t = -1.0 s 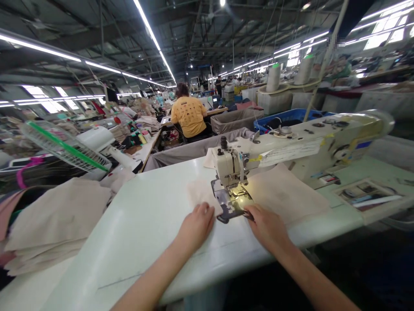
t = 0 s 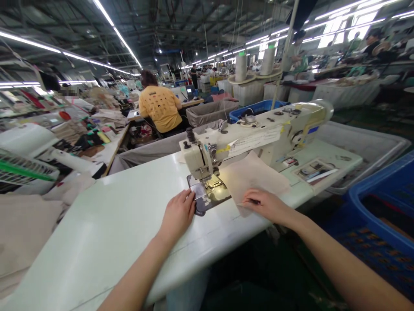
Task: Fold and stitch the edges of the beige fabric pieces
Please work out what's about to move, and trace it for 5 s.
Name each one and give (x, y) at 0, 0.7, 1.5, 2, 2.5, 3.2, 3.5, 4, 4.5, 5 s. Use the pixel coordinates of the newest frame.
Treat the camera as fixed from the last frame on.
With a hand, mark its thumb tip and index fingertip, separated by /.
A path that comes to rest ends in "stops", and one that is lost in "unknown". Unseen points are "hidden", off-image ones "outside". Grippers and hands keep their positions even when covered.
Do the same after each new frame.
beige fabric piece: (252, 180) (230, 197) (222, 217) (192, 226) (192, 227) (193, 232) (195, 233) (197, 234) (194, 233) (191, 232)
beige fabric piece: hidden (255, 223) (259, 190) (255, 191) stops
dark thread snips: (254, 202) (268, 201) (268, 183) (233, 223) (228, 216) (226, 219) (226, 219) (228, 219) (228, 218) (226, 215)
left hand: (194, 202)/(197, 195) (209, 232)/(224, 221) (189, 247)/(212, 228) (164, 235)/(168, 243) (167, 234)/(170, 242) (163, 246)/(170, 237) (163, 247)/(171, 239) (163, 246)/(170, 238) (162, 243)/(171, 239) (163, 239)/(169, 239)
right hand: (244, 201)/(245, 206) (257, 198)/(250, 197) (273, 185)/(259, 180) (221, 237)/(215, 217) (217, 216)/(223, 216) (214, 219)/(214, 220) (214, 220)/(215, 220) (215, 220)/(216, 220) (214, 219)/(215, 218) (214, 214)/(213, 220)

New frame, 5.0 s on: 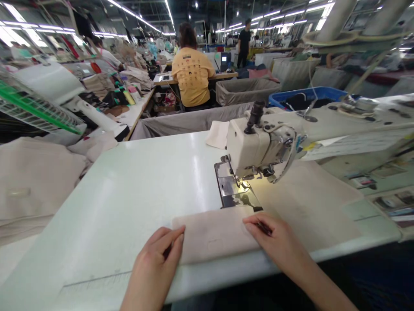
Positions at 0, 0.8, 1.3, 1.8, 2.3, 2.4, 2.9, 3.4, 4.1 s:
beige fabric piece: (215, 234) (212, 232) (221, 203) (224, 188) (226, 187) (227, 189) (227, 188) (229, 188) (224, 170)
dark thread snips: (264, 228) (255, 227) (248, 224) (239, 219) (242, 214) (243, 219) (244, 217) (244, 213) (242, 206)
left hand: (182, 234)/(188, 233) (183, 236)/(186, 229) (220, 194)/(215, 182) (227, 179)/(225, 171) (230, 177)/(232, 168) (231, 180)/(233, 171) (230, 178)/(232, 171) (229, 176)/(228, 171) (236, 204)/(238, 205)
right hand: (248, 222)/(243, 226) (249, 223)/(242, 223) (244, 223)/(242, 219) (239, 218)/(238, 214) (240, 214)/(240, 212) (241, 218)/(240, 215) (243, 217)/(239, 212) (243, 212)/(241, 210) (246, 205)/(239, 202)

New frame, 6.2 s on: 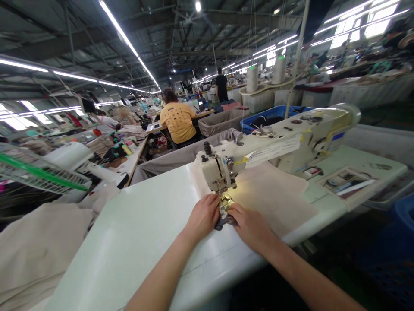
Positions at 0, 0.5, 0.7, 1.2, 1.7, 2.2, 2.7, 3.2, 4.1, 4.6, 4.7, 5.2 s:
beige fabric piece: (201, 181) (195, 187) (194, 222) (202, 229) (202, 227) (201, 227) (200, 223) (195, 206) (193, 206) (215, 232) (210, 225) (212, 227)
dark thread snips: (232, 221) (232, 221) (234, 219) (233, 225) (234, 223) (232, 222) (235, 226) (231, 215) (236, 215) (243, 222) (245, 223) (243, 232)
left hand: (219, 208)/(223, 200) (218, 207)/(219, 199) (216, 210)/(219, 212) (222, 215)/(227, 208) (222, 214)/(227, 208) (223, 215)/(226, 209) (229, 227)/(232, 222) (223, 205)/(223, 208) (221, 204)/(223, 204) (199, 216)/(198, 217) (194, 218)/(190, 219) (204, 222)/(206, 219)
right hand: (237, 221)/(228, 217) (236, 220)/(228, 217) (235, 221)/(230, 218) (232, 225)/(228, 221) (232, 223)/(228, 220) (232, 222)/(227, 219) (235, 225)/(228, 219) (227, 214)/(225, 213) (237, 218)/(230, 211) (244, 223)/(233, 216) (247, 223)/(235, 217) (252, 233)/(234, 231)

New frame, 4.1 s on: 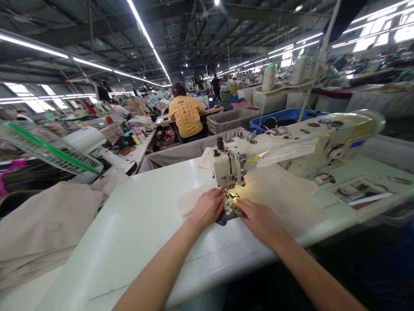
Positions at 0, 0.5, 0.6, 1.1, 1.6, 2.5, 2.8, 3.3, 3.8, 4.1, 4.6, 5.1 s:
beige fabric piece: (198, 199) (219, 225) (214, 218) (215, 221) (208, 221) (212, 220) (212, 220) (205, 222) (206, 217) (206, 216) (206, 215) (205, 212)
dark thread snips: (240, 212) (247, 219) (249, 220) (247, 229) (245, 229) (243, 213) (244, 216) (243, 235) (241, 226) stops
left hand: (226, 200)/(228, 200) (203, 209)/(202, 210) (198, 210)/(194, 211) (209, 215)/(210, 212) (224, 216)/(230, 205) (221, 227)/(221, 200) (221, 228)/(220, 201) (227, 222)/(231, 209) (230, 213)/(233, 202) (229, 211)/(233, 200) (229, 210)/(233, 199) (233, 223)/(237, 217)
right hand: (241, 214)/(234, 207) (248, 221)/(237, 212) (251, 221)/(239, 213) (256, 231)/(237, 227) (255, 232)/(235, 227) (237, 222)/(234, 203) (238, 224)/(233, 201) (246, 232)/(236, 232) (246, 224)/(235, 224) (246, 223)/(235, 222) (246, 223)/(234, 221) (249, 226)/(233, 219)

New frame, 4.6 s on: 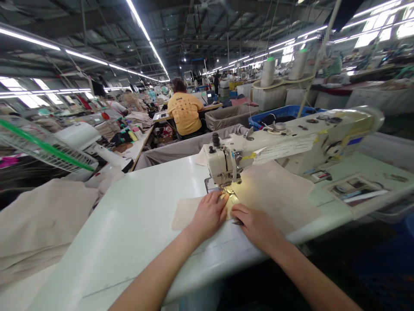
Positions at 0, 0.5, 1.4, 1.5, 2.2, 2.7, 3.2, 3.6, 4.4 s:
beige fabric piece: (202, 213) (201, 211) (196, 193) (197, 193) (195, 203) (231, 235) (226, 214) (222, 209) (222, 206)
dark thread snips: (237, 221) (237, 223) (233, 210) (234, 212) (235, 213) (240, 227) (232, 209) (249, 204) (247, 205)
left hand: (225, 208)/(230, 197) (228, 220)/(233, 215) (223, 202)/(226, 199) (222, 202)/(226, 197) (224, 205)/(226, 200) (227, 220)/(230, 216) (221, 202)/(223, 201) (226, 225)/(230, 214) (226, 227)/(230, 214)
right hand: (242, 220)/(231, 219) (244, 224)/(229, 217) (236, 209)/(225, 207) (237, 212)/(226, 209) (239, 214)/(227, 209) (243, 227)/(233, 222) (233, 210)/(226, 209) (247, 203)/(242, 202) (246, 205)/(242, 204)

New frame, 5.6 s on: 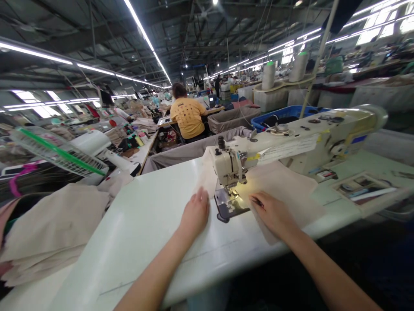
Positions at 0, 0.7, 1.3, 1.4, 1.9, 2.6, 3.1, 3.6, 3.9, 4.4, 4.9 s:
beige fabric piece: (207, 180) (208, 165) (209, 153) hidden hidden hidden hidden hidden hidden hidden hidden
beige fabric piece: (282, 201) (276, 194) (244, 236) (236, 225) (223, 217) (219, 223) (219, 227) (219, 228) (219, 228) (215, 224) (215, 224)
dark thread snips: (257, 201) (288, 230) (297, 202) (291, 220) (260, 216) (254, 220) (254, 223) (256, 224) (256, 224) (254, 219) (253, 218)
left hand: (206, 205)/(208, 198) (269, 227)/(275, 210) (216, 247)/(229, 244) (209, 245)/(217, 244) (204, 222)/(202, 229) (197, 231)/(202, 227) (195, 235)/(202, 229) (193, 235)/(199, 231) (192, 235)/(199, 231) (192, 230)/(198, 233) (193, 231)/(196, 232)
right hand: (254, 200)/(249, 200) (278, 225)/(271, 227) (287, 202)/(281, 198) (275, 226)/(267, 211) (245, 213)/(253, 212) (240, 220)/(239, 221) (239, 223)/(240, 225) (240, 225)/(241, 225) (242, 225)/(241, 226) (241, 217)/(239, 221) (241, 217)/(241, 225)

